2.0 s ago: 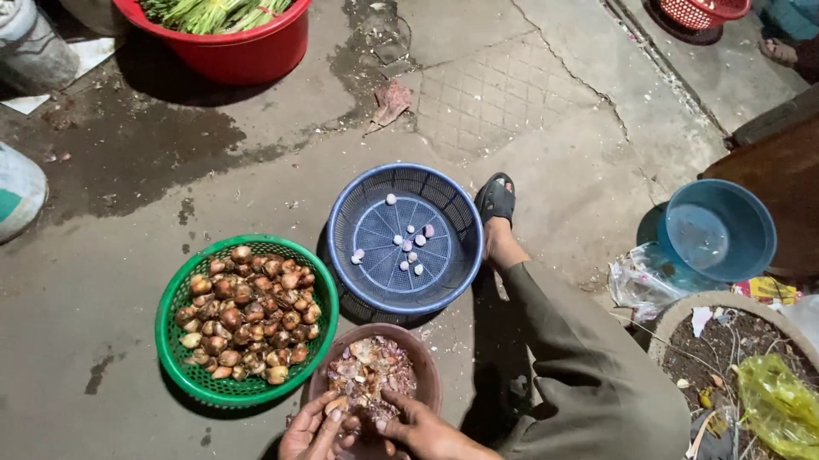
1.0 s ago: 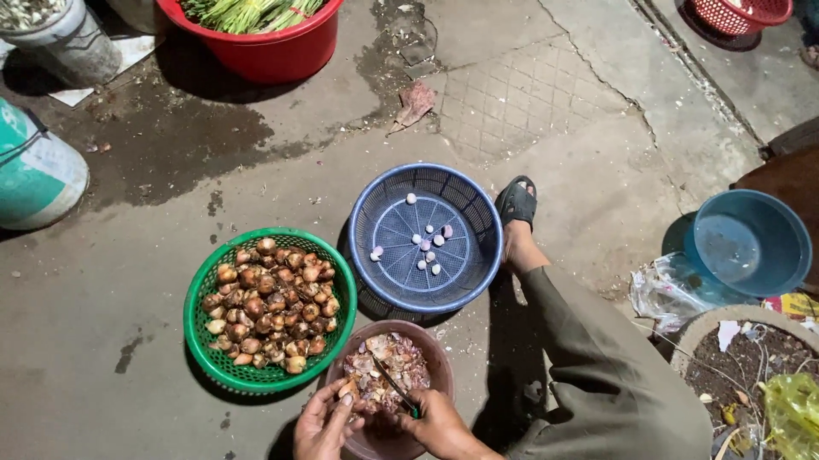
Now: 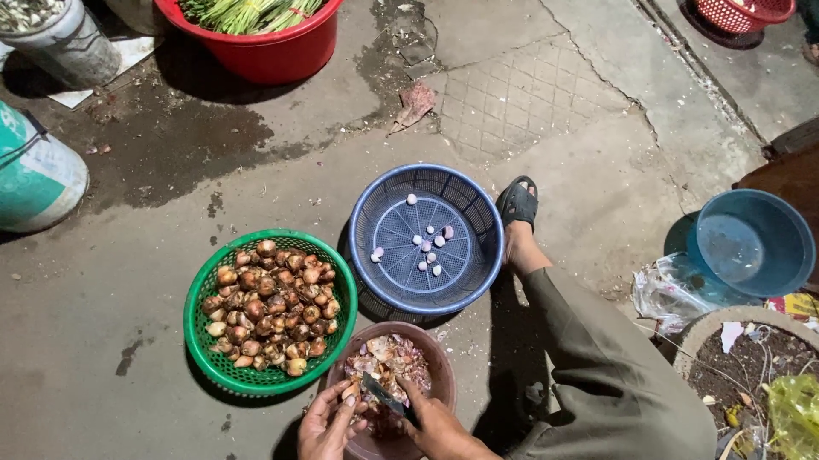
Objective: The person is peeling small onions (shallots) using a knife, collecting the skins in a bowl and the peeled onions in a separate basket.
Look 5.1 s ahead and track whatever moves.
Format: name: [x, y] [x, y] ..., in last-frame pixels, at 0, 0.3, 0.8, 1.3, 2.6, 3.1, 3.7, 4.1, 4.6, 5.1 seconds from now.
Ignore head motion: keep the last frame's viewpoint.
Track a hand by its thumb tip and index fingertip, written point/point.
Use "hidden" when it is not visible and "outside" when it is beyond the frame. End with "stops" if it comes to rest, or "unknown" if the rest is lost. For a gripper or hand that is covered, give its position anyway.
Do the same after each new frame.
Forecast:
green-handled knife: [399, 406] [393, 407] [399, 421] [434, 431] stops
blue cloth: hidden hidden hidden hidden [531, 244] [531, 244] [531, 244] [531, 244] [468, 302] [338, 420]
brown shallot: [351, 391] [344, 391] [293, 371] hidden hidden hidden hidden hidden hidden hidden
left hand: [351, 404]/[348, 387] [341, 404]/[337, 389] [296, 369]/[293, 358] [278, 360]/[262, 349] [370, 346]/[362, 330] [422, 358]/[423, 322] [403, 378]/[396, 360] [389, 393]/[382, 379] [375, 378]/[374, 368] outside/[360, 450]
right hand: [406, 428]/[399, 380] [405, 426]/[395, 380] [431, 442]/[409, 398] [428, 344]/[426, 323] [627, 172]/[598, 175] [662, 277]/[612, 227] [565, 212]/[558, 211] [515, 247]/[513, 246] [515, 266]/[510, 278] [354, 390]/[346, 352]

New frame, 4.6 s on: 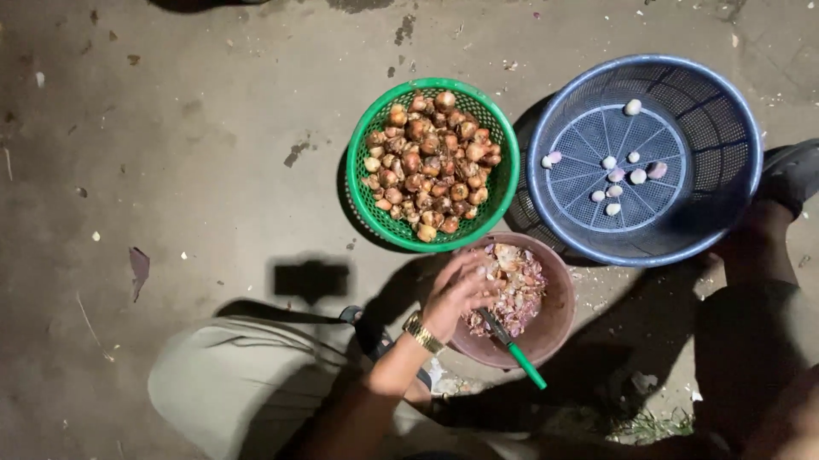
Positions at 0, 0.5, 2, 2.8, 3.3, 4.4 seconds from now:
blue cloth: [642, 251] [433, 302] [532, 255] [487, 280] [480, 306] [711, 204]
left hand: [483, 265]/[486, 253] [437, 330]/[440, 313] [510, 321]/[526, 287] [504, 293]/[501, 284] [491, 323]/[476, 320] [464, 265]/[462, 255]
right hand: [725, 220]/[703, 231] [458, 271]/[467, 228] [532, 235]/[511, 232] [490, 249]/[489, 265] [467, 281]/[460, 292] [742, 195]/[759, 196]

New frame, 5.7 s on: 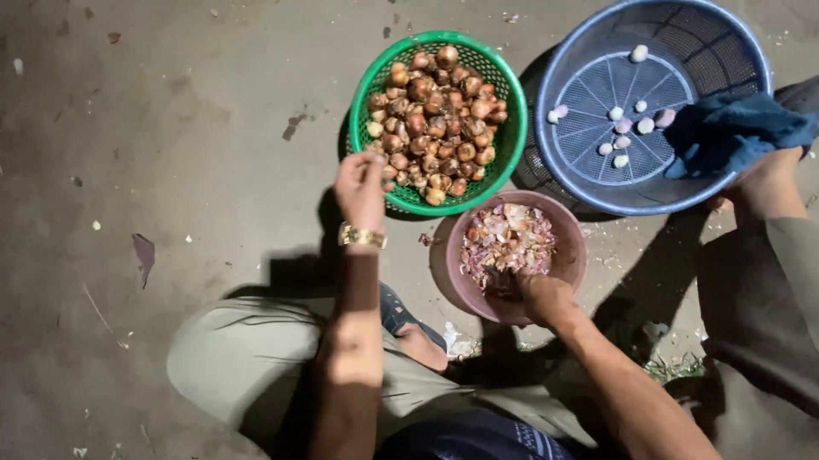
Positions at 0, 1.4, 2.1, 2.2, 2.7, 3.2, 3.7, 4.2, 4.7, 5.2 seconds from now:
green-handled knife: [509, 284] [572, 284] [591, 292] [582, 297] [580, 277] [564, 292] [565, 293] [561, 285] [565, 279] [592, 286]
pale shallot: [381, 161] [480, 244] [511, 266] [512, 269] [506, 262] [511, 262] [509, 269] [515, 271] [510, 271] [513, 262]
left hand: [380, 159]/[375, 156] [477, 246]/[474, 223] [513, 278]/[509, 257] [512, 278]/[507, 256] [507, 277]/[502, 249] [509, 280]/[500, 251] [509, 291]/[498, 263] [521, 289]/[504, 272] [520, 280]/[504, 264] [513, 271]/[504, 255]
right hand: [528, 292]/[530, 286] [540, 299]/[531, 250] [560, 295]/[542, 254] [553, 302]/[538, 259] [563, 299]/[544, 262] [544, 316]/[533, 260] [545, 318]/[531, 264] [542, 310]/[526, 271] [545, 299]/[531, 267] [560, 297]/[548, 254]

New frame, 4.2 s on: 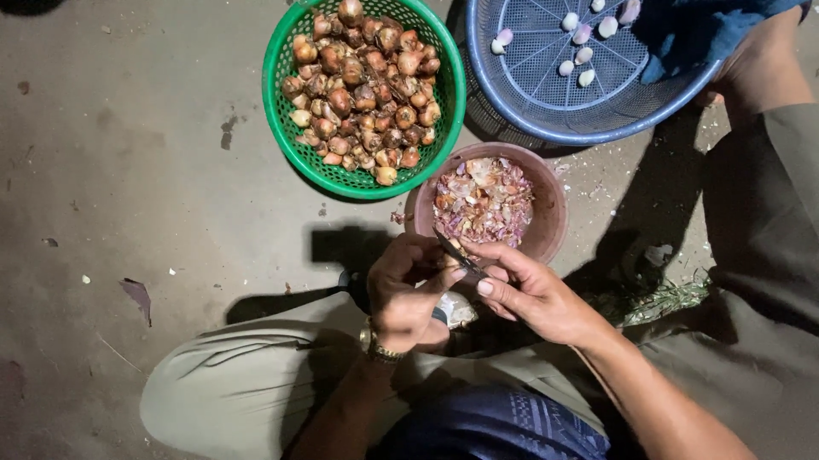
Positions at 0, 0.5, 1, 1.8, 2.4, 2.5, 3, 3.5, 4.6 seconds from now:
green-handled knife: [475, 270] [475, 263] [499, 268] [474, 279] [474, 265] [474, 261] [472, 269] [495, 268] [516, 247]
pale shallot: [453, 250] [450, 250] [451, 240] [451, 246] [455, 247] [455, 250] [453, 250] [457, 247] [475, 273]
left hand: [462, 269]/[442, 254] [462, 258]/[445, 243] [451, 250]/[441, 234] [463, 268]/[434, 245] [468, 267]/[449, 243] [461, 254]/[436, 227] [465, 270]/[446, 252] [456, 257]/[449, 238] [475, 278]/[477, 257]
right hand: [486, 287]/[461, 248] [487, 274]/[467, 243] [500, 269]/[480, 225] [479, 293]/[461, 243] [478, 278]/[462, 244] [481, 277]/[465, 241] [480, 288]/[461, 247] [494, 267]/[478, 222] [485, 297]/[498, 211]

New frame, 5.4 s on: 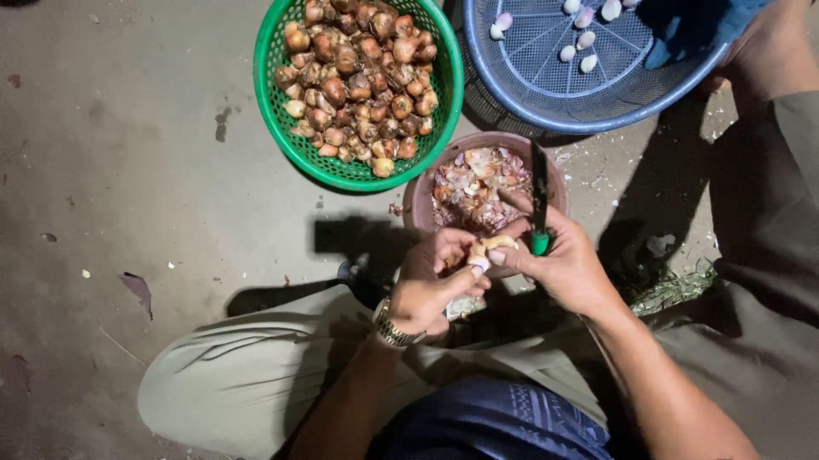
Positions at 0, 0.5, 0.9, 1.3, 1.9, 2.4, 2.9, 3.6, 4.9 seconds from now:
green-handled knife: [540, 218] [560, 214] [524, 228] [502, 253] [481, 267] [476, 257] [492, 262] [496, 259] [488, 262]
pale shallot: [480, 258] [516, 232] [487, 263] [457, 241] [455, 241] [453, 248] [460, 243] [454, 239] [453, 237]
left hand: [478, 269]/[474, 243] [443, 242]/[443, 233] [475, 265]/[479, 248] [449, 244]/[445, 222] [463, 255]/[443, 235] [467, 252]/[446, 242] [452, 252]/[445, 233] [447, 239]/[438, 222] [452, 242]/[440, 229]
right hand: [491, 260]/[502, 197] [515, 244]/[528, 190] [493, 276]/[519, 176] [509, 269]/[483, 224] [489, 288]/[466, 238] [481, 277]/[463, 241] [491, 258]/[478, 240] [496, 258]/[478, 219] [486, 259]/[479, 235]

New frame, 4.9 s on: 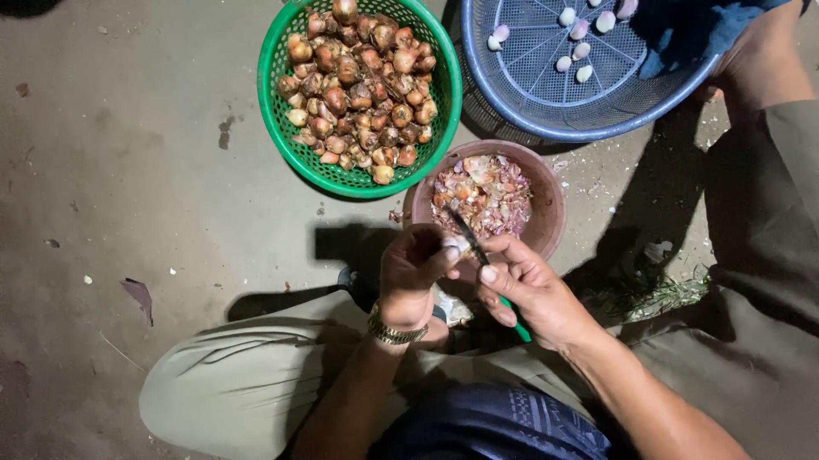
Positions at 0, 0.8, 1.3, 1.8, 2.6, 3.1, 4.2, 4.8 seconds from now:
pale shallot: [456, 245] [460, 249] [459, 252] [455, 246] [453, 245] [458, 253] [510, 158] outside
small peeled shallot clove: hidden hidden hidden hidden hidden hidden [494, 190] [446, 242]
left hand: [455, 250]/[443, 238] [456, 257]/[449, 237] [451, 253]/[452, 237] [455, 256]/[448, 234] [460, 256]/[444, 240] [459, 254]/[446, 237] [490, 157]/[496, 157] [446, 246]/[440, 222]
right hand: [488, 268]/[482, 244] [501, 274]/[480, 232] [501, 283]/[481, 234] [496, 282]/[477, 239] [481, 294]/[464, 236] [488, 277]/[470, 241] [495, 240]/[490, 216] [500, 264]/[478, 227]

